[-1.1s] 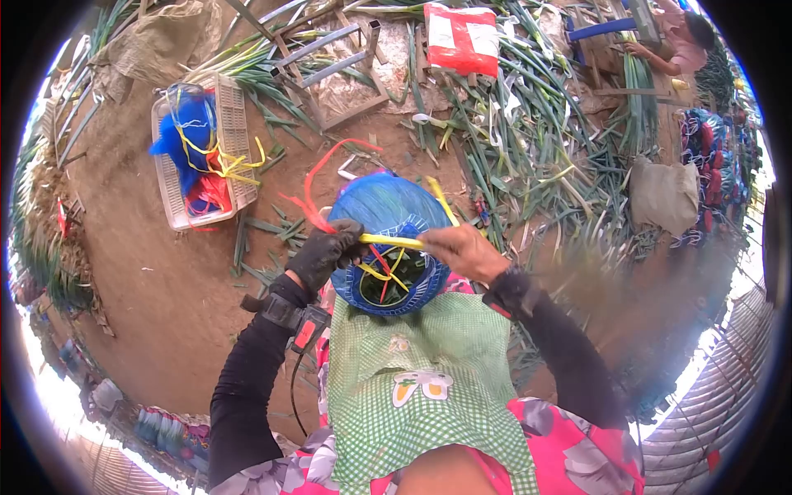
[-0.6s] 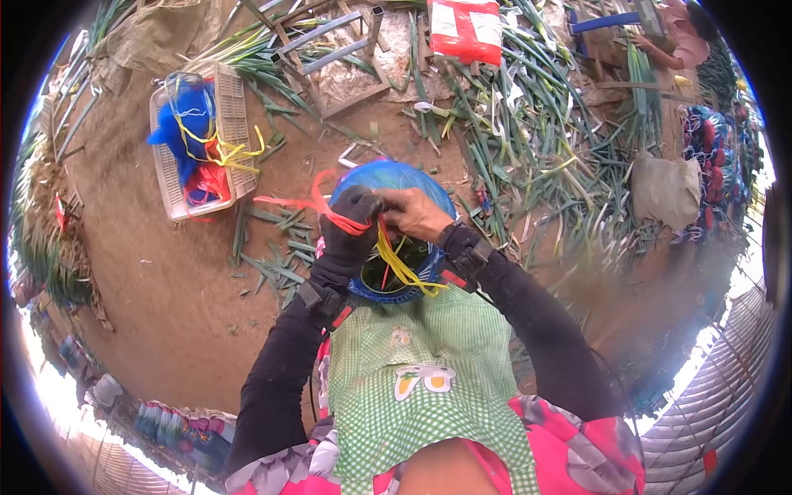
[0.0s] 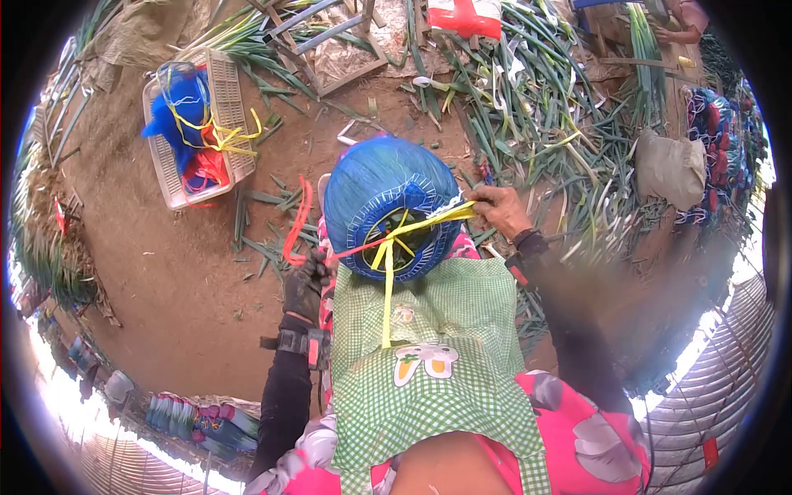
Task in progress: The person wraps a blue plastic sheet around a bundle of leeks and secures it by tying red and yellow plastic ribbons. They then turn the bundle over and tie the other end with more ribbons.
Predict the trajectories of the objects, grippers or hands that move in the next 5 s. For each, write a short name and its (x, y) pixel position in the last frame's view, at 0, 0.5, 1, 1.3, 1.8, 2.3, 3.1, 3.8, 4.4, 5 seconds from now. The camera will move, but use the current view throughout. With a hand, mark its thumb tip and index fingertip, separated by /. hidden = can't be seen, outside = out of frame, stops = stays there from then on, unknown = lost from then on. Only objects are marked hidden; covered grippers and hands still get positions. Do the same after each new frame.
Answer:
red plastic ribbon: (301, 241) (388, 152) (437, 173) (441, 178) (454, 172) (416, 217) (363, 230) (399, 162) (388, 187) (396, 182)
yellow plastic ribbon: (427, 224) (410, 278) (358, 226) (360, 225) (370, 228) (430, 237) (431, 229) (384, 192) (393, 228) (409, 216)
left hand: (312, 258)/(318, 257) (400, 255)/(396, 231) (376, 227)/(386, 231) (378, 237)/(388, 230) (381, 242)/(388, 230) (307, 240)/(309, 245) (374, 256)/(357, 239) (398, 238)/(389, 241) (375, 259)/(379, 237) (403, 256)/(398, 246)
right hand: (477, 205)/(472, 202) (416, 230)/(410, 216) (422, 245)/(422, 237) (411, 262)/(407, 252) (374, 228)/(365, 220) (447, 212)/(444, 211) (402, 259)/(405, 263) (408, 230)/(404, 208) (403, 251)/(404, 240) (411, 230)/(425, 201)

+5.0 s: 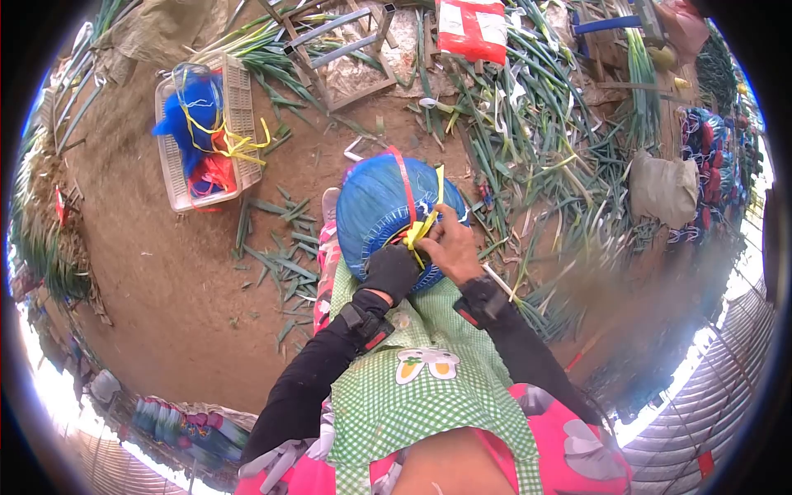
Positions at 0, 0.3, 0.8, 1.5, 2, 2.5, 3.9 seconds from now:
red plastic ribbon: (408, 196) (407, 190) (389, 238) (423, 205) (395, 204) (416, 266) (421, 277)
yellow plastic ribbon: (421, 228) (419, 213) (411, 246) (433, 236) (428, 251) (421, 245) (423, 291)
left hand: (412, 266)/(407, 256) (408, 265)/(402, 257) (393, 273)/(398, 243) (408, 252)/(405, 241) (397, 261)/(398, 249) (409, 245)/(382, 198) (420, 272)/(402, 238)
right hand: (423, 239)/(437, 214) (413, 226)/(413, 221) (403, 251)/(405, 242) (434, 259)/(448, 227) (418, 264)/(407, 235) (416, 268)/(408, 258) (436, 228)/(438, 213)

